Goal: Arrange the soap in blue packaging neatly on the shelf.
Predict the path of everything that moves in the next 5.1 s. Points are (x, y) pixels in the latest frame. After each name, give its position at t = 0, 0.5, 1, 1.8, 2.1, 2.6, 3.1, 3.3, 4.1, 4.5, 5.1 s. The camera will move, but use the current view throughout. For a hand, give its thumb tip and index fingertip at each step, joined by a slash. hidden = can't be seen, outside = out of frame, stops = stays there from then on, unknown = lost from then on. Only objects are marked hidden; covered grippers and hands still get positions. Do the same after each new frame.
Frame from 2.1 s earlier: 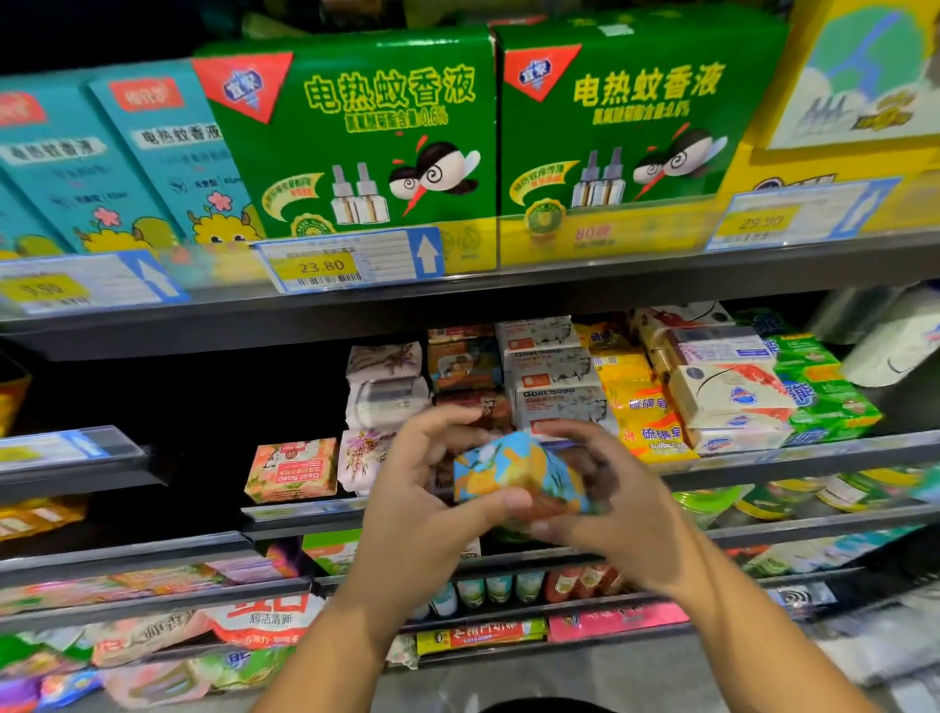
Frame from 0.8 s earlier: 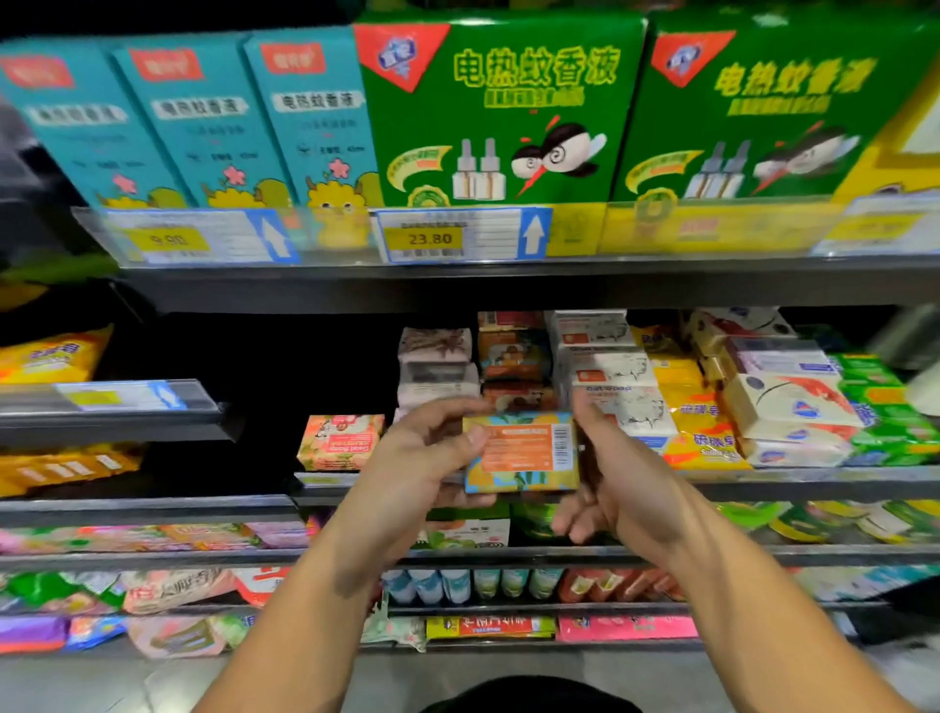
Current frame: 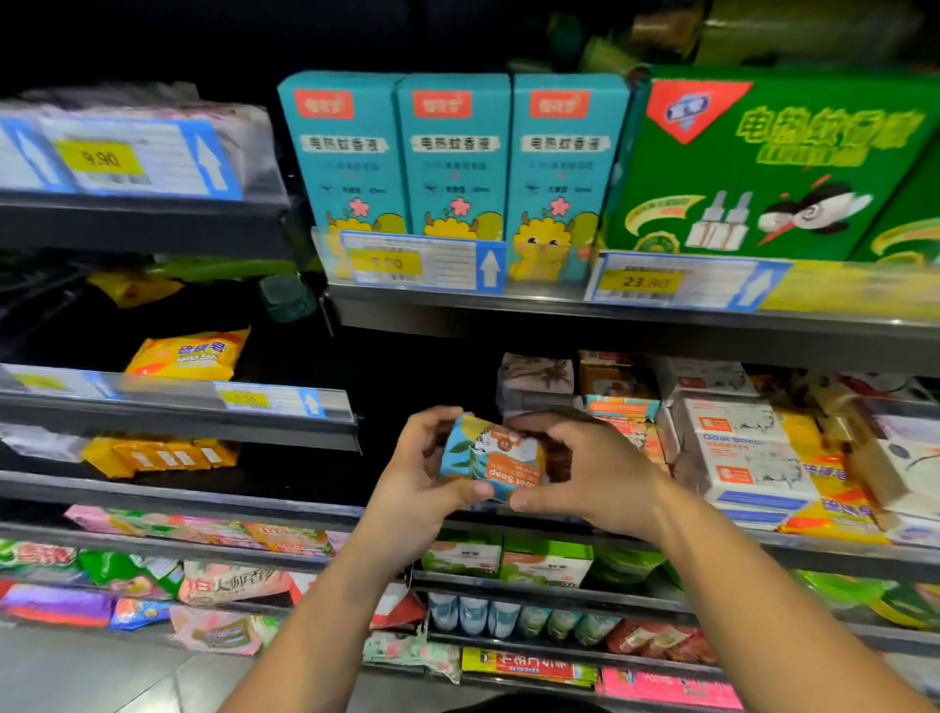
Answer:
blue and orange soap box: (493, 457) (467, 400) (447, 417) (454, 422) stops
blue and orange soap box: (618, 397) (618, 397) (618, 397) (618, 397) (600, 403) (618, 397) (631, 453) (633, 470) (545, 522) (531, 521) (572, 546)
left hand: (493, 490)/(461, 419) (460, 520)/(440, 492) (455, 543)/(435, 482) (451, 547)/(439, 506) (467, 509)/(454, 471) (491, 493)/(456, 470) (537, 476)/(502, 412) (546, 481)/(499, 405) (508, 496)/(511, 463) (473, 531)/(479, 476) (535, 606)/(514, 486)
right hand: (507, 503)/(504, 423) (473, 421)/(477, 371) (445, 400)/(449, 388) (608, 421)/(611, 385) (609, 425)/(616, 391) (617, 415)/(639, 365) (625, 493)/(663, 421) (626, 511)/(666, 438) (580, 510)/(574, 485) (541, 577)/(540, 501) (624, 489)/(578, 483)

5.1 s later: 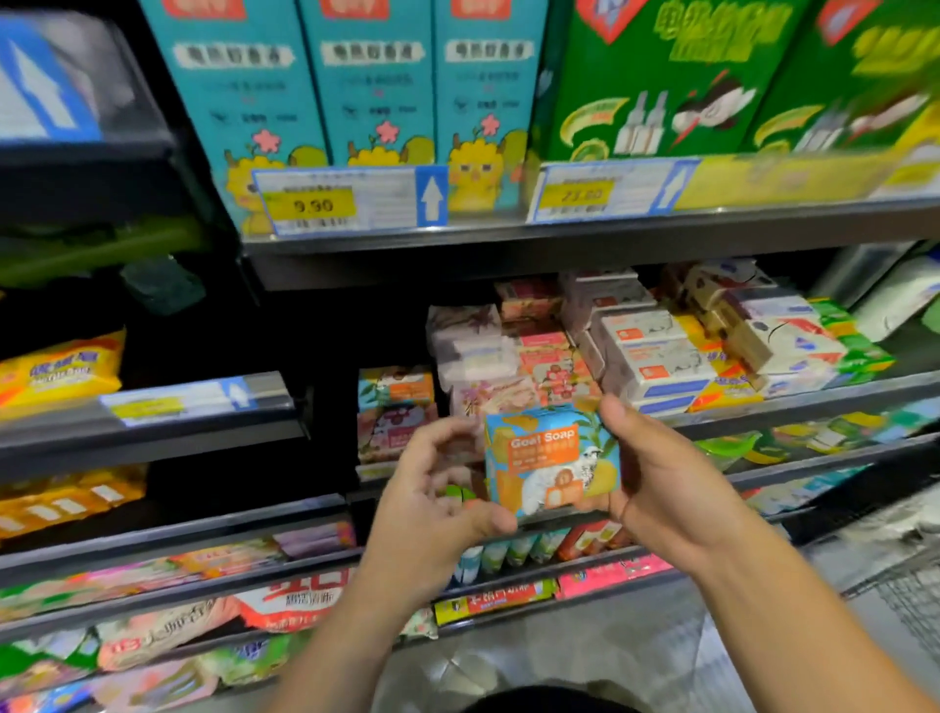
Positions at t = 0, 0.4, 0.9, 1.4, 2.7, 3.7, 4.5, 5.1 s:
blue and orange soap box: (551, 460) (614, 415) (648, 392) (655, 430) (593, 413) (464, 344) (387, 353) (399, 351)
left hand: (534, 520)/(484, 423) (560, 399)/(565, 390) (640, 432)/(630, 392) (705, 442)/(643, 360) (557, 397)/(557, 374) (434, 421)/(397, 382) (430, 420)/(395, 388) (427, 427)/(404, 392)
right hand: (592, 393)/(543, 403) (666, 432)/(610, 375) (690, 399)/(659, 377) (627, 500)/(613, 427) (637, 349)/(589, 418) (463, 364)/(459, 313) (388, 341)/(401, 341) (528, 328)/(520, 291)

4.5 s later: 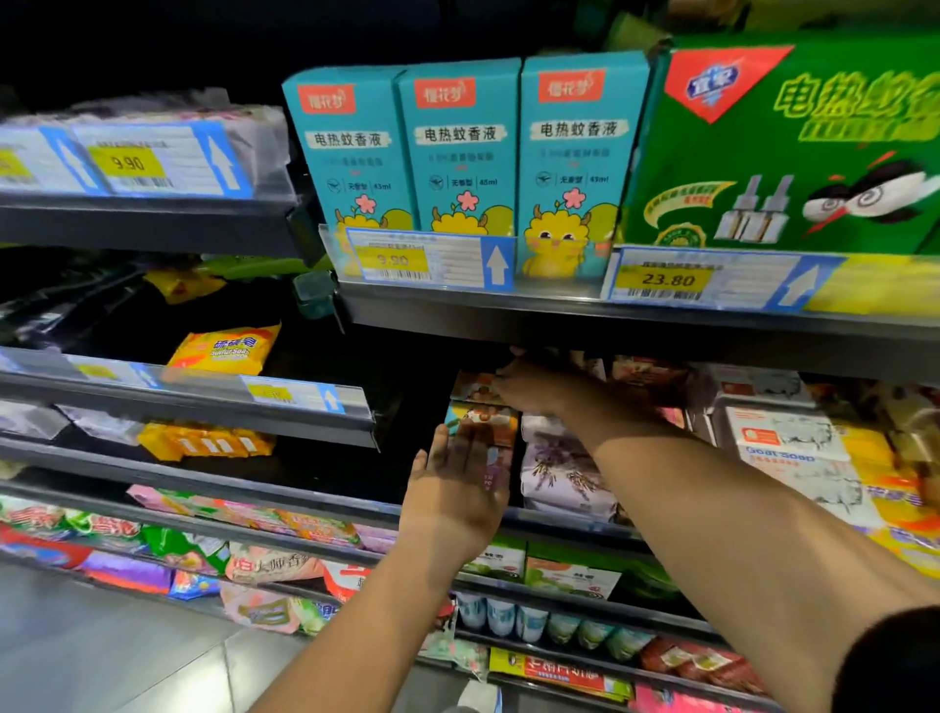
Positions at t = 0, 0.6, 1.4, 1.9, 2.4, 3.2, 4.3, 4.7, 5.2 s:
pink floral soap box: (646, 372) (646, 372) (640, 382) (655, 399) (699, 492) (688, 497) (683, 486) (684, 483) (678, 478)
left hand: (502, 466)/(479, 425) (498, 472)/(487, 430) (499, 469)/(475, 421) (502, 466)/(480, 420) (678, 545)/(625, 454) (698, 534)/(626, 441) (660, 487)/(653, 456) (678, 480)/(646, 450) (669, 528)/(647, 406)
right hand: (485, 377)/(501, 379) (631, 398)/(633, 356) (665, 420)/(663, 366) (657, 431)/(659, 370) (749, 564)/(777, 459) (768, 487)/(733, 457) (731, 472)/(724, 431) (719, 540)/(719, 440) (756, 433)/(687, 469)

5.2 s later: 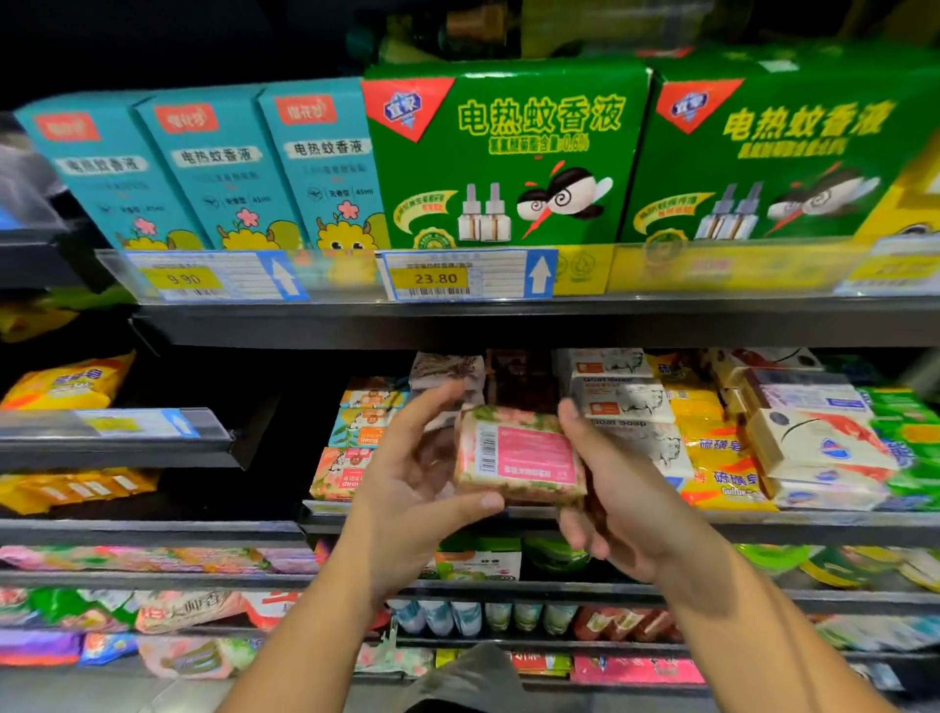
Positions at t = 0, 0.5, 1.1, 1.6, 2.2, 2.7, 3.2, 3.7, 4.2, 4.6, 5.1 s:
pink floral soap box: (520, 454) (487, 456) (491, 471) (467, 481) (504, 484) (490, 461) (538, 424) (791, 498) outside outside outside
left hand: (495, 501)/(470, 393) (481, 474)/(449, 420) (478, 488)/(445, 433) (486, 509)/(439, 415) (497, 530)/(461, 446) (455, 442)/(451, 439) (507, 400)/(493, 368) (720, 462)/(697, 417) outside outside outside
right hand: (559, 405)/(523, 445) (501, 503)/(501, 429) (507, 471)/(520, 407) (479, 549)/(487, 452) (520, 519)/(529, 415) (527, 413)/(521, 400) (521, 468)/(544, 389) (769, 544)/(835, 464) outside outside outside

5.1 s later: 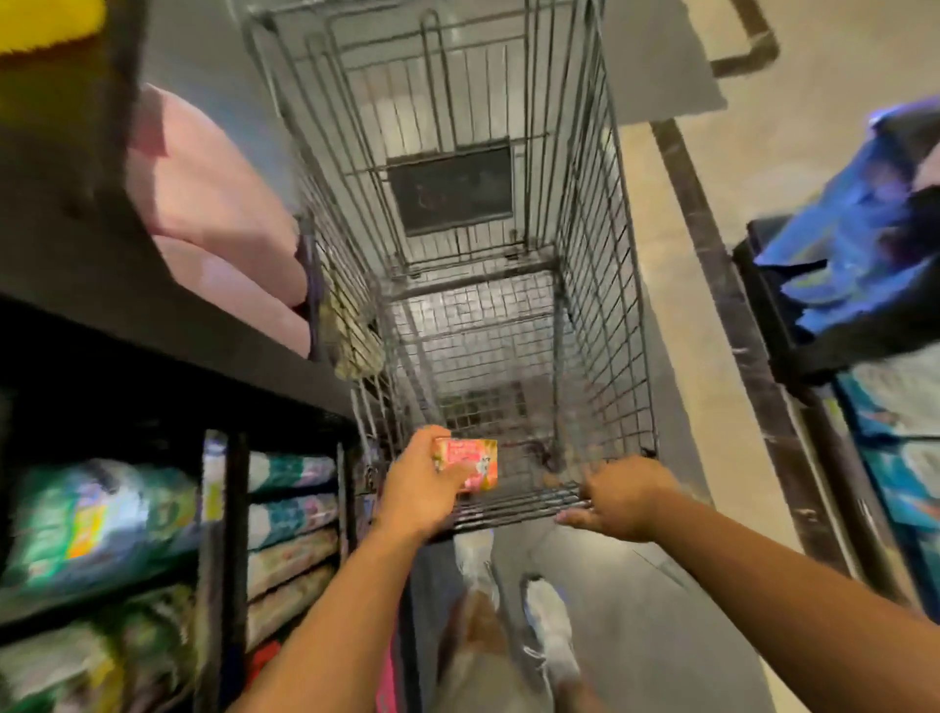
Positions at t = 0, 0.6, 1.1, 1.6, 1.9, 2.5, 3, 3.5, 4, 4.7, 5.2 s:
left hand: (466, 469)/(454, 444) (471, 480)/(461, 457) (465, 476)/(469, 451) (480, 502)/(471, 485) (474, 556)/(466, 515) outside unknown
right hand: (554, 520)/(607, 508) (560, 512)/(595, 500) (564, 515)/(590, 501) (557, 515)/(597, 499) (560, 514)/(581, 483) outside unknown

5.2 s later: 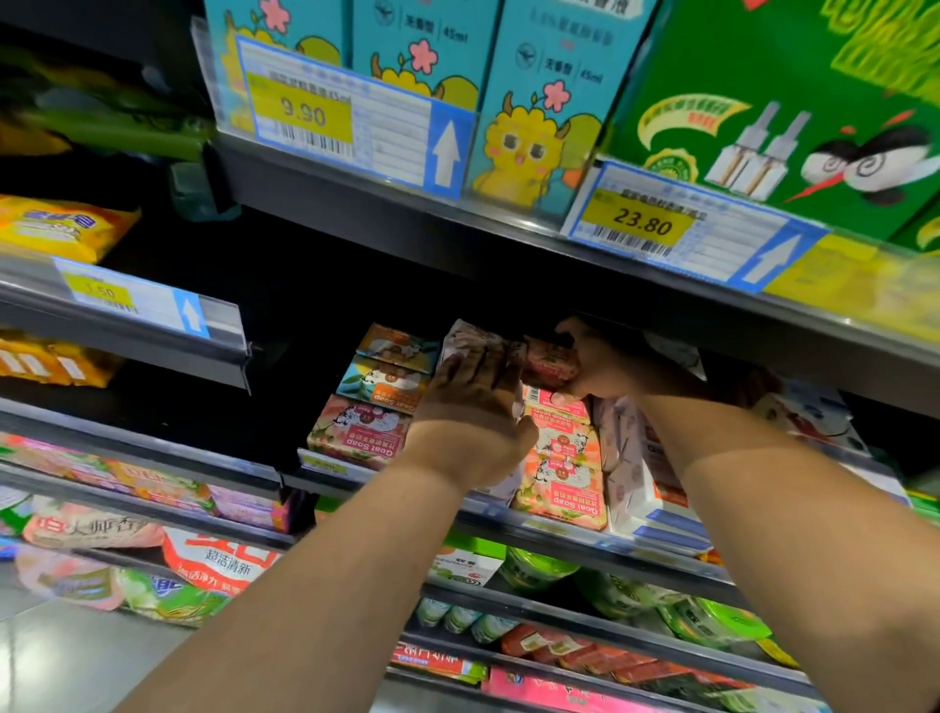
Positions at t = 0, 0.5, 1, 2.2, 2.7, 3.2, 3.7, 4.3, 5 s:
pink floral soap box: (549, 362) (560, 350) (606, 400) (604, 488) (593, 494) (565, 455) (534, 452) (556, 449) (519, 471)
left hand: (532, 406)/(523, 343) (531, 407)/(519, 340) (551, 423)/(528, 328) (561, 522)/(585, 433) (556, 567)/(571, 448) (543, 474)/(531, 432) (548, 476)/(524, 380) (537, 504)/(525, 421) (498, 408)/(503, 421)
right hand: (569, 399)/(557, 343) (553, 368)/(558, 348) (627, 391)/(640, 376) (648, 512)/(627, 435) (635, 471)/(622, 453) (591, 491)/(597, 443) (508, 533)/(547, 449) (575, 471)/(609, 390) (579, 415)/(539, 448)

